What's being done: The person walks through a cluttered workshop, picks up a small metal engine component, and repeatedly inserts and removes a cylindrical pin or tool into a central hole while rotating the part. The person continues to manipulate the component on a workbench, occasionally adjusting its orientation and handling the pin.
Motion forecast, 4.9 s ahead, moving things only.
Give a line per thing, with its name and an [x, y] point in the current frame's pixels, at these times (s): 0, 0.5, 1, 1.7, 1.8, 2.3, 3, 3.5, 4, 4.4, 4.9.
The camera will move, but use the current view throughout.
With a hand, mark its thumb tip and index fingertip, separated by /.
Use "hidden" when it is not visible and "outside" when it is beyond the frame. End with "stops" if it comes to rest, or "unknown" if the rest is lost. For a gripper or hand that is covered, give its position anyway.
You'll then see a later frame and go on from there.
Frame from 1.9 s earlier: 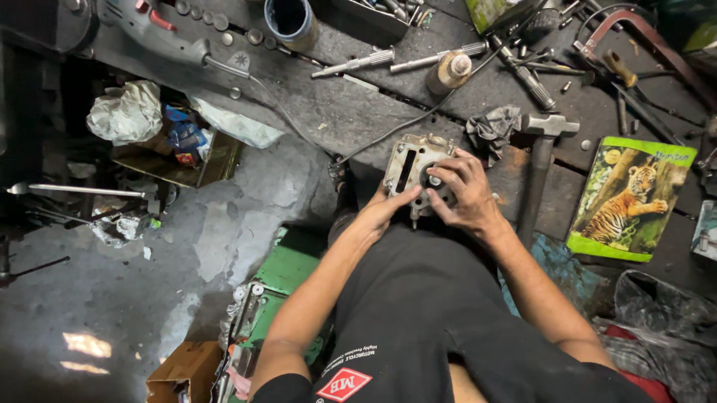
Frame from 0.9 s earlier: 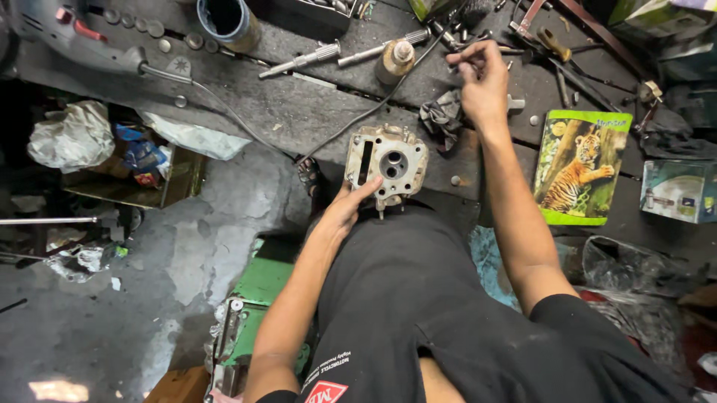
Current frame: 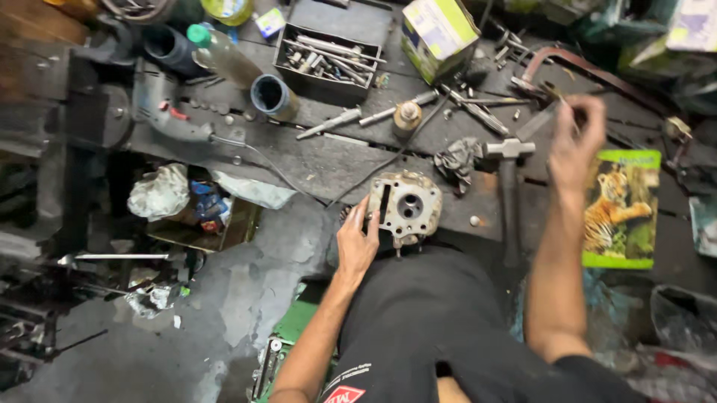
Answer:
metal cylinder head: [404, 208] [427, 196] [421, 189] [416, 200] [412, 205] [406, 213] [406, 211] [412, 212] [415, 209] stops
steel engine valve: [557, 96] [505, 180] [513, 161] [431, 184] [423, 199] [410, 210] [405, 216] stops
left hand: [375, 212]/[368, 194] [440, 185]/[457, 174] [432, 227]/[405, 165] [405, 236]/[401, 187] [400, 242]/[398, 193] [396, 246]/[365, 213] [393, 245]/[390, 219] [396, 228]/[395, 215] [399, 225]/[394, 217] stops
right hand: [564, 106]/[567, 107] [522, 170]/[522, 166] [537, 147]/[543, 145] [439, 179]/[447, 174] [437, 187]/[446, 184] [411, 214]/[416, 208] [421, 226]/[409, 219] [414, 237]/[404, 221] [411, 232]/[403, 221] [411, 236]/[405, 221] [412, 230]/[406, 219]

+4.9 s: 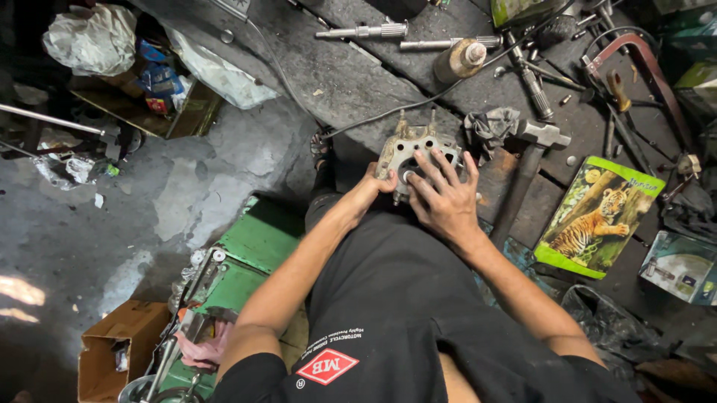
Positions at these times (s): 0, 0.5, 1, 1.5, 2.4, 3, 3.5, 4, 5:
metal cylinder head: [418, 162] [415, 165] [414, 166] [414, 166] [414, 166] [414, 163] [419, 151] [420, 143] [416, 144]
steel engine valve: [409, 176] [406, 176] [407, 179] [407, 179] [407, 178] [408, 173] [457, 133] [503, 95] [414, 137]
left hand: [399, 175]/[394, 165] [397, 177]/[389, 167] [397, 178]/[389, 168] [397, 177]/[390, 169] [396, 175]/[389, 167] [397, 177]/[399, 165] [400, 157]/[404, 153] [395, 149]/[404, 148] [395, 146]/[397, 155]
right hand: [413, 188]/[412, 176] [411, 189]/[411, 181] [411, 185]/[419, 179] [410, 185]/[419, 183] [408, 184]/[417, 181] [407, 189]/[412, 168] [487, 126]/[506, 103] [530, 91]/[547, 81] [417, 138]/[430, 132]

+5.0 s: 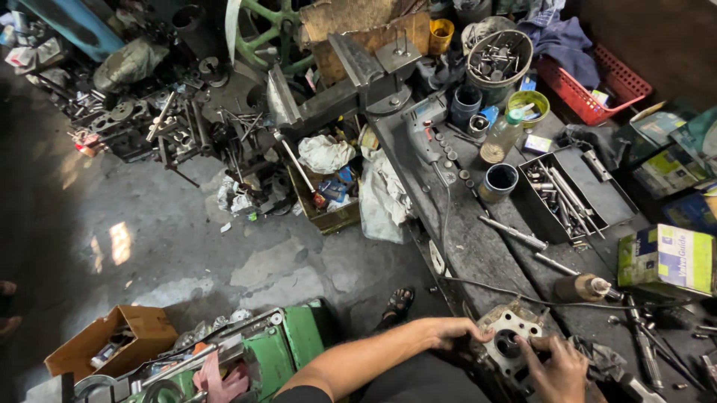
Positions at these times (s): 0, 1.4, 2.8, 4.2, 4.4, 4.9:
metal cylinder head: [515, 348] [515, 336] [512, 330] [504, 357] [503, 358] [500, 352]
steel engine valve: [518, 340] [501, 339] hidden [496, 361] [497, 362] hidden
left hand: [496, 337]/[493, 346] [495, 331]/[498, 332] [495, 331]/[498, 341] [488, 353]/[481, 348] [486, 353]/[477, 350] [480, 360]/[482, 354]
right hand: [520, 343]/[534, 345] [496, 344]/[505, 345] [498, 345]/[503, 335] [496, 374]/[505, 359] [496, 372]/[505, 360] [493, 364]/[498, 342]

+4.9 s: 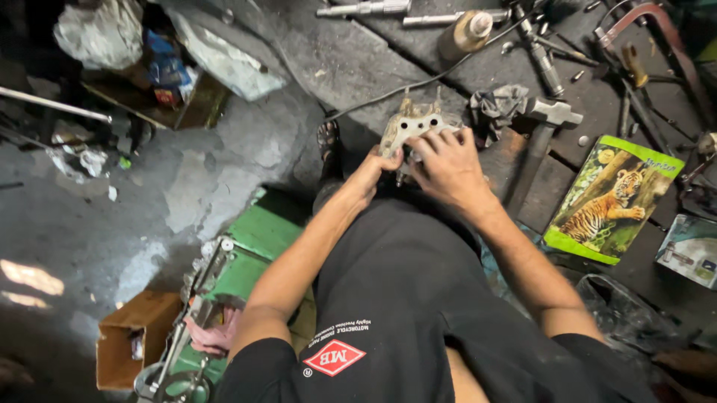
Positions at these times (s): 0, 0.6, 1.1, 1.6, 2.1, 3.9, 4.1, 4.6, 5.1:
metal cylinder head: [417, 137] [422, 150] [420, 147] [425, 143] [425, 143] [434, 138] [427, 134] stops
flat metal file: hidden hidden hidden hidden hidden hidden [714, 141] [438, 157] [445, 142]
left hand: [403, 157]/[404, 147] [402, 158]/[404, 146] [403, 159]/[395, 142] [359, 145]/[358, 133] [344, 148]/[345, 138] [442, 137]/[460, 116] [421, 130]/[432, 108] [429, 134]/[441, 113] [421, 129]/[433, 109]
right hand: [411, 163]/[406, 141] [662, 51]/[685, 19] [514, 55]/[509, 41] outside outside outside outside [458, 167]/[459, 162] [463, 153]/[470, 147]

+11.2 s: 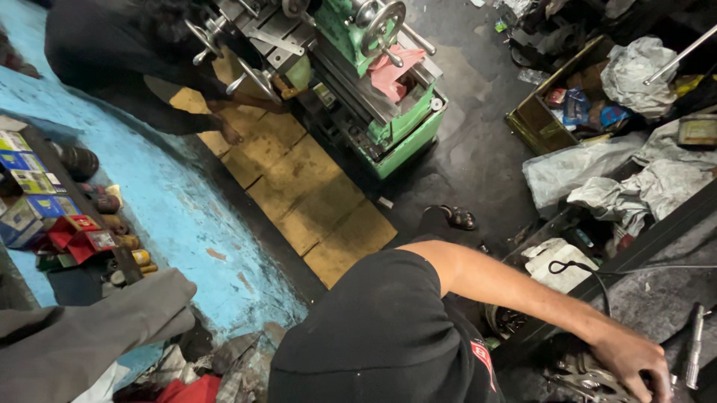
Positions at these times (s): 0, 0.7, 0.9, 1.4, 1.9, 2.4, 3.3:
metal cylinder head: [594, 378] [581, 382] [582, 381] [581, 377] [576, 388] [572, 387] [561, 349]
flat metal file: hidden hidden [549, 390] [562, 390] [543, 393] [534, 390] hidden
left hand: outside [607, 388]/[627, 401] [601, 383]/[619, 395] [595, 373]/[614, 391] [590, 394]/outside [586, 395]/outside [580, 336]/[600, 347]
right hand: [573, 371]/[571, 381] outside [551, 401]/[557, 402] [555, 394]/[556, 400] outside [535, 399]/outside [521, 358]/[516, 387]

